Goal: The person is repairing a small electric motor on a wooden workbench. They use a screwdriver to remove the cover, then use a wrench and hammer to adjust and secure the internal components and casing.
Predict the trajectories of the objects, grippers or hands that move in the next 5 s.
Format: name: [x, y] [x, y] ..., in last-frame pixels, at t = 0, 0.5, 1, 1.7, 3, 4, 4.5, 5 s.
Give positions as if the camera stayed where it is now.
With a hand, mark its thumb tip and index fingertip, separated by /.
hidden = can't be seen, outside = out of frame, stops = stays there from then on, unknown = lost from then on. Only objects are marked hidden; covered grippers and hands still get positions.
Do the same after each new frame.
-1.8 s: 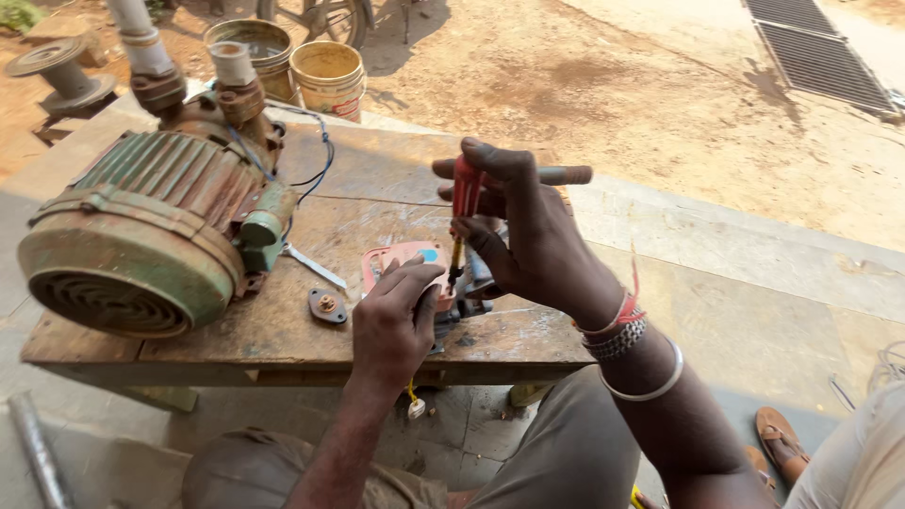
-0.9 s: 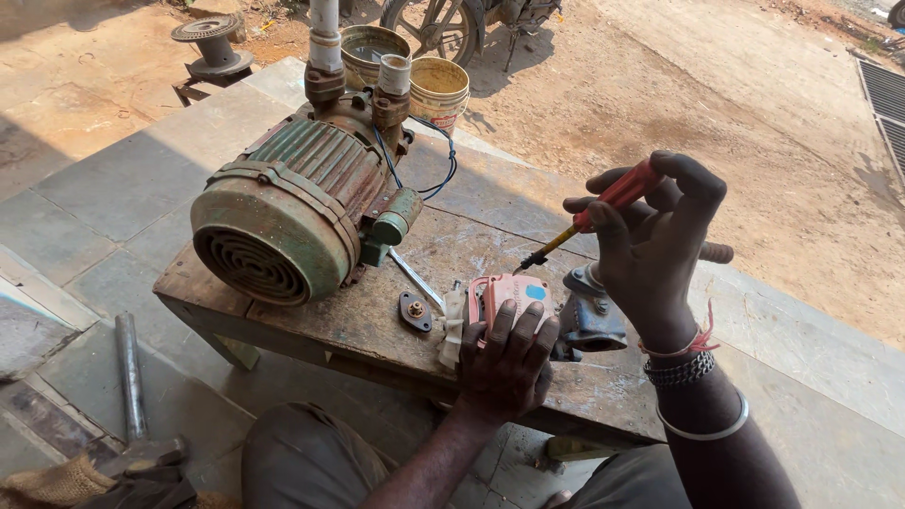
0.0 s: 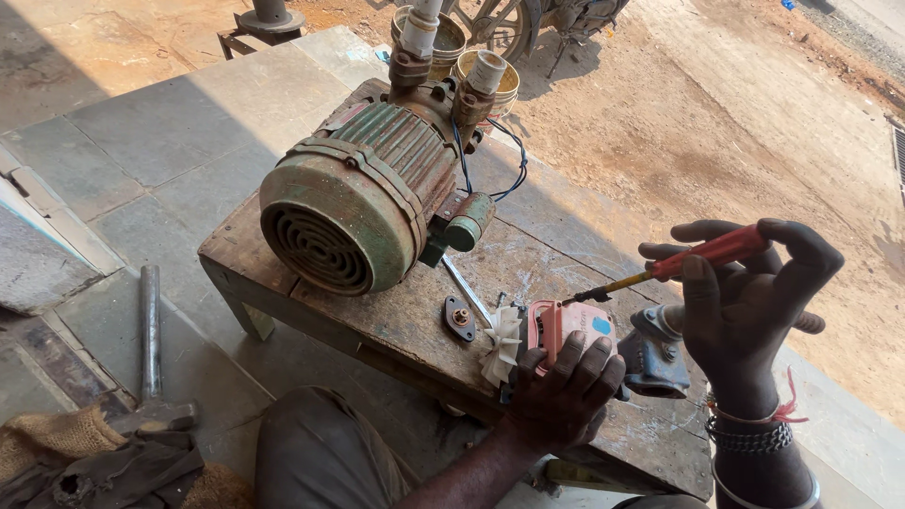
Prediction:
red-handled screwdriver: [662, 270] [659, 276] [662, 298] [661, 258] hidden hidden hidden hidden
small blue pump motor with pink cover: [601, 346] [601, 345] [602, 342] [605, 340] [625, 357] [639, 362] [630, 361] [646, 364]
left hand: [599, 395]/[617, 359] [603, 390]/[615, 359] [605, 388]/[615, 357] [608, 384]/[614, 355] [622, 383]/[620, 347] [565, 380]/[531, 308] [530, 347]/[504, 309] [545, 369]/[525, 315]
right hand: [696, 254]/[764, 220] [694, 263]/[751, 235] [696, 300]/[730, 270] [675, 240]/[762, 217] [722, 348]/[683, 320] [744, 380]/[679, 336] [738, 379]/[677, 342] [743, 381]/[684, 344]

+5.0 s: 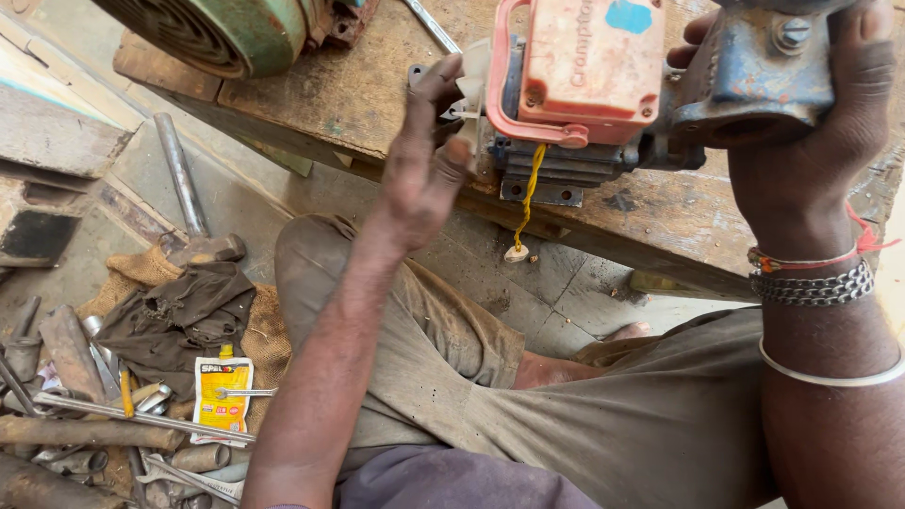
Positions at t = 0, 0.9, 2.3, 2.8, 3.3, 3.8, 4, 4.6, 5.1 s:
small blue pump motor with pink cover: [651, 92] [649, 102] [654, 95] [673, 80] [661, 81] [650, 74] [668, 84] [649, 106] [763, 109]
left hand: [464, 140]/[446, 66] [382, 60]/[388, 53] [487, 160]/[473, 89] [484, 49]/[473, 87] [456, 115]/[457, 55] [415, 110]/[420, 79] [440, 139]/[433, 103] [447, 142]/[445, 112] [481, 106]/[447, 49]
right hand: [873, 71]/[755, 36] [872, 58]/[750, 38] [882, 60]/[760, 35] [888, 38]/[766, 12] [872, 35]/[762, 10] [883, 66]/outside [695, 81]/[704, 35] [725, 117]/[726, 43] [841, 110]/outside

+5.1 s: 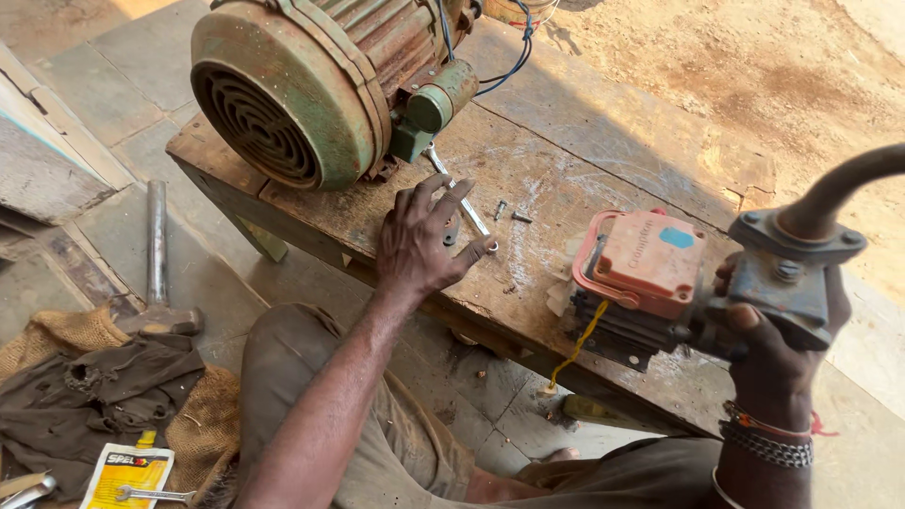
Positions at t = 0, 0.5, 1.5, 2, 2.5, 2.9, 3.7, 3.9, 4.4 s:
small blue pump motor with pink cover: [693, 290] [618, 260] [510, 227] [487, 226] [478, 226] [527, 235] stops
left hand: [484, 239]/[462, 191] [469, 241]/[454, 203] [446, 232]/[439, 206] [441, 219]/[441, 206] [435, 224]/[435, 209] [443, 221]/[439, 200] [432, 196]/[425, 176] [436, 196]/[429, 177] [485, 213]/[480, 196]
right hand: [739, 302]/[768, 250] [650, 252]/[703, 187] [467, 199]/[531, 110] [449, 213]/[502, 113] [439, 233]/[477, 84] [608, 180]/[611, 158] [590, 257]/[593, 223] stops

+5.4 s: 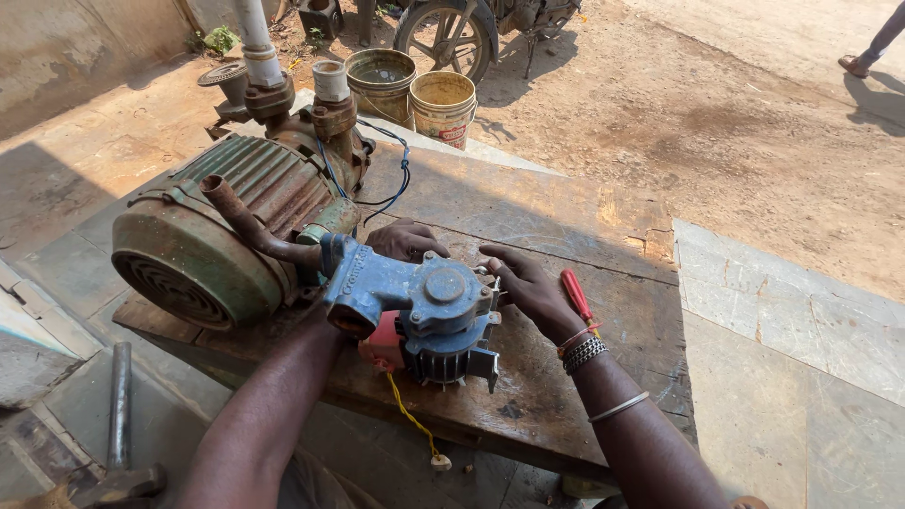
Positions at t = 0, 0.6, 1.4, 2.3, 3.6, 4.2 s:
long ring spanner: hidden [521, 213] [644, 302] [536, 297] [558, 319] [580, 314]
left hand: [442, 278]/[444, 258] [348, 258]/[379, 235] [357, 324]/[355, 305] [342, 334]/[340, 313] [481, 396]/[481, 361] [488, 334]/[474, 246]
right hand: [492, 263]/[481, 251] [564, 230]/[546, 233] [752, 240]/[705, 248] [558, 259]/[548, 250] [602, 288]/[564, 259] [538, 300]/[536, 283]

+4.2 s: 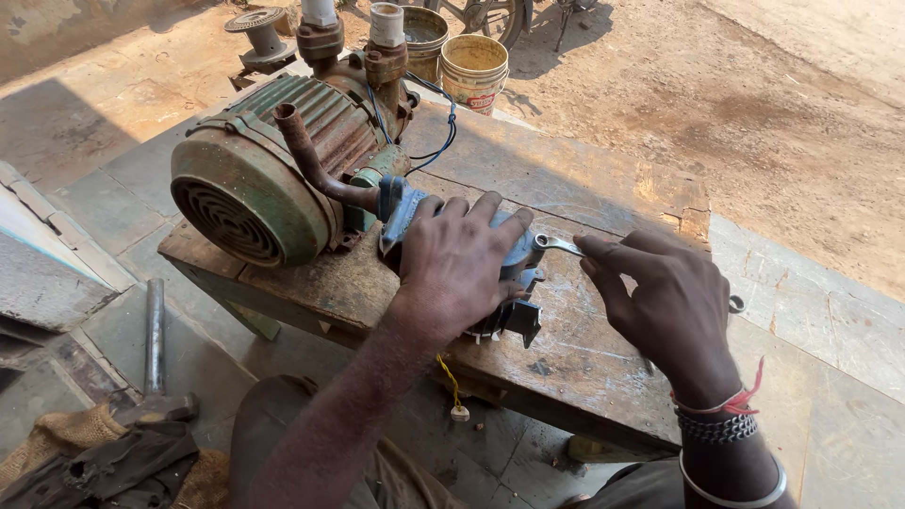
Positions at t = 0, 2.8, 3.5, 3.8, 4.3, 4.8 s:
long ring spanner: [636, 271] hidden [560, 280] stops
short open-end spanner: hidden [165, 480] [520, 333] [594, 236] [564, 251] [540, 257]
left hand: [527, 292]/[521, 204] outside [499, 345]/[488, 326] [545, 274]/[536, 196] [534, 253]/[533, 217] [525, 241]/[522, 216]
right hand: [584, 260]/[582, 245] [540, 310]/[533, 294] [560, 321]/[547, 312] [609, 228]/[592, 223] [578, 246]/[563, 234] [538, 251]/[551, 244]

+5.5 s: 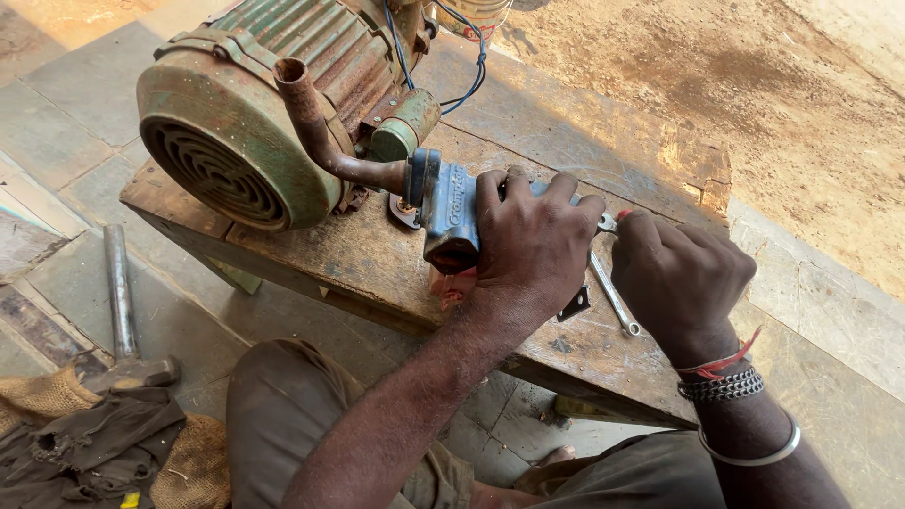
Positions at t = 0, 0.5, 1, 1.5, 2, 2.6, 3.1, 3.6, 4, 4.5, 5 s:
small blue pump motor with pink cover: [509, 243] [508, 243] [510, 241] [503, 243] [508, 242] [503, 238] [489, 240] [500, 242] [501, 240] [506, 240] [547, 272]
short open-end spanner: [617, 226] [613, 223] [614, 219] [617, 230] [710, 184] [661, 233] [689, 242] [667, 248] [661, 252] [647, 257] [671, 240]
left hand: [582, 221]/[582, 215] [578, 220]/[580, 214] [579, 225]/[578, 218] [581, 237]/[585, 221] [592, 250]/[589, 192] [576, 265]/[594, 218] [564, 269]/[557, 219] [560, 275]/[577, 216] [575, 259]/[569, 193] [580, 259]/[577, 192] [604, 179]/[625, 110]
right hand: [625, 216]/[636, 248] [631, 220]/[636, 243] [624, 211]/[635, 238] [605, 230]/[632, 237] [705, 184]/[690, 204] [653, 232]/[647, 214] [662, 232]/[666, 209] [649, 249]/[651, 226] [645, 248]/[651, 244] [630, 259]/[637, 248] [658, 244]/[663, 201]

